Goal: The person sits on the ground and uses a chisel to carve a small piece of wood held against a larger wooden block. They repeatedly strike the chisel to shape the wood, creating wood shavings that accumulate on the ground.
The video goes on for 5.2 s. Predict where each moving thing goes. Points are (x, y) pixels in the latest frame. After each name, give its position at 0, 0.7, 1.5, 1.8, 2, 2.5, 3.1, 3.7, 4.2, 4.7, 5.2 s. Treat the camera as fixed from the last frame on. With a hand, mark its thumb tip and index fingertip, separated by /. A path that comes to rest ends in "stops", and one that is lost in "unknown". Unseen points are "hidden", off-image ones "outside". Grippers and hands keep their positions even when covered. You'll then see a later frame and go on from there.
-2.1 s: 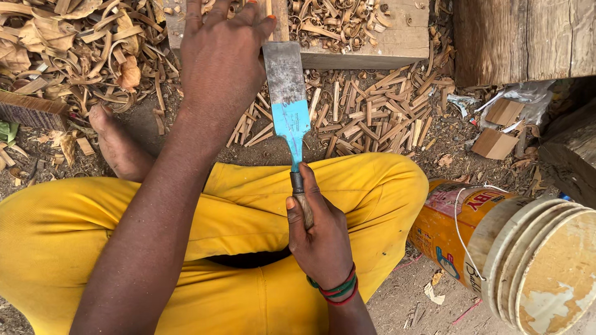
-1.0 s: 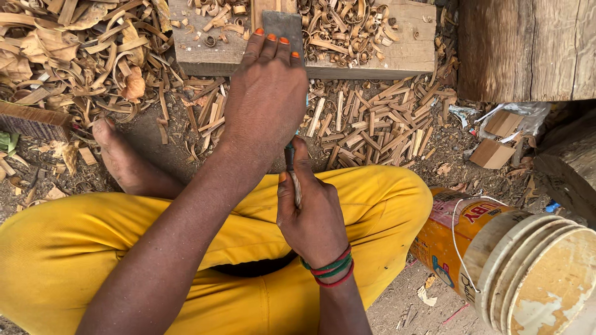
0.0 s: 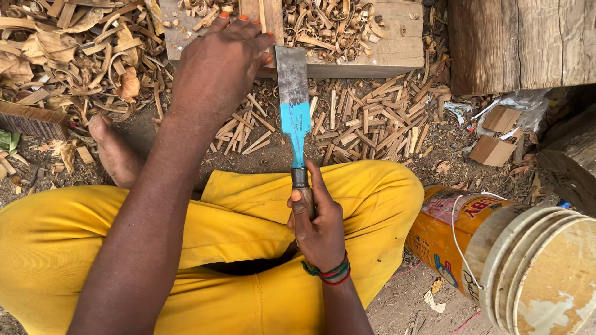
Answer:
wide chisel with blue neck and wooden handle: (296, 136) (296, 136) (308, 138) (292, 156) (295, 157) (284, 140) (280, 133) (269, 96) (326, 119) (356, 141) (401, 159)
thin pale wooden stick: (263, 15) (263, 15) (268, 24) (268, 25) (265, 23) (261, 22) (256, 10) (258, 19) (259, 26) (271, 107) hidden
left hand: (262, 59)/(270, 41) (262, 61)/(262, 44) (251, 55)/(262, 33) (252, 53)/(264, 36) (236, 50)/(265, 32) (236, 55)/(262, 32) (238, 69)/(261, 28) (260, 72)/(258, 55) (237, 41)/(267, 24) (247, 102)/(257, 77) (213, 103)/(212, 90)
right hand: (294, 193)/(307, 161) (290, 192)/(304, 158) (295, 197)/(309, 163) (306, 223)/(306, 185) (299, 223)/(307, 185) (286, 206)/(293, 170) (279, 199)/(291, 157) (259, 160)/(272, 116) (312, 183)/(330, 148) (343, 195)/(358, 164) (381, 219)/(395, 182)

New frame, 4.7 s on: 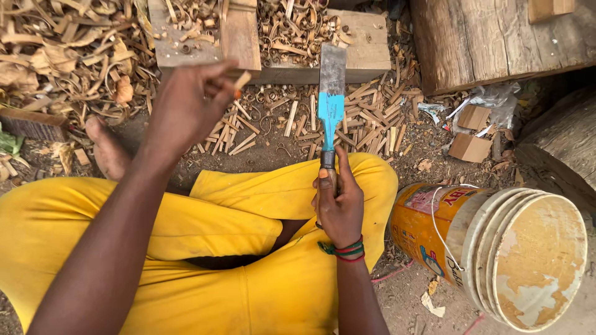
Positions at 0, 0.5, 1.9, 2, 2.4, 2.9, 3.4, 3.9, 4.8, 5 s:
wide chisel with blue neck and wooden handle: (330, 123) (369, 132) (447, 129) (445, 131) (444, 130) (430, 126) (420, 125) (416, 124) (411, 119) (409, 119)
small brown wooden stick: hidden hidden hidden hidden (313, 101) (267, 68) (262, 71) (249, 53) (242, 27) (237, 20)
left hand: (228, 91)/(236, 69) (200, 96)/(199, 85) (337, 122)/(345, 117) (338, 119)/(345, 116) (312, 109)/(316, 98) (267, 70)/(274, 46) (256, 50)/(260, 50) (247, 54)/(248, 36) (244, 39)/(244, 7) (232, 27)/(232, 9)
right hand: (321, 172)/(335, 146) (355, 188)/(369, 157) (408, 170)/(427, 150) (410, 171)/(427, 151) (407, 169)/(427, 148) (392, 169)/(416, 149) (388, 166)/(412, 147) (386, 165)/(410, 146) (385, 162)/(405, 142) (382, 160)/(403, 142)

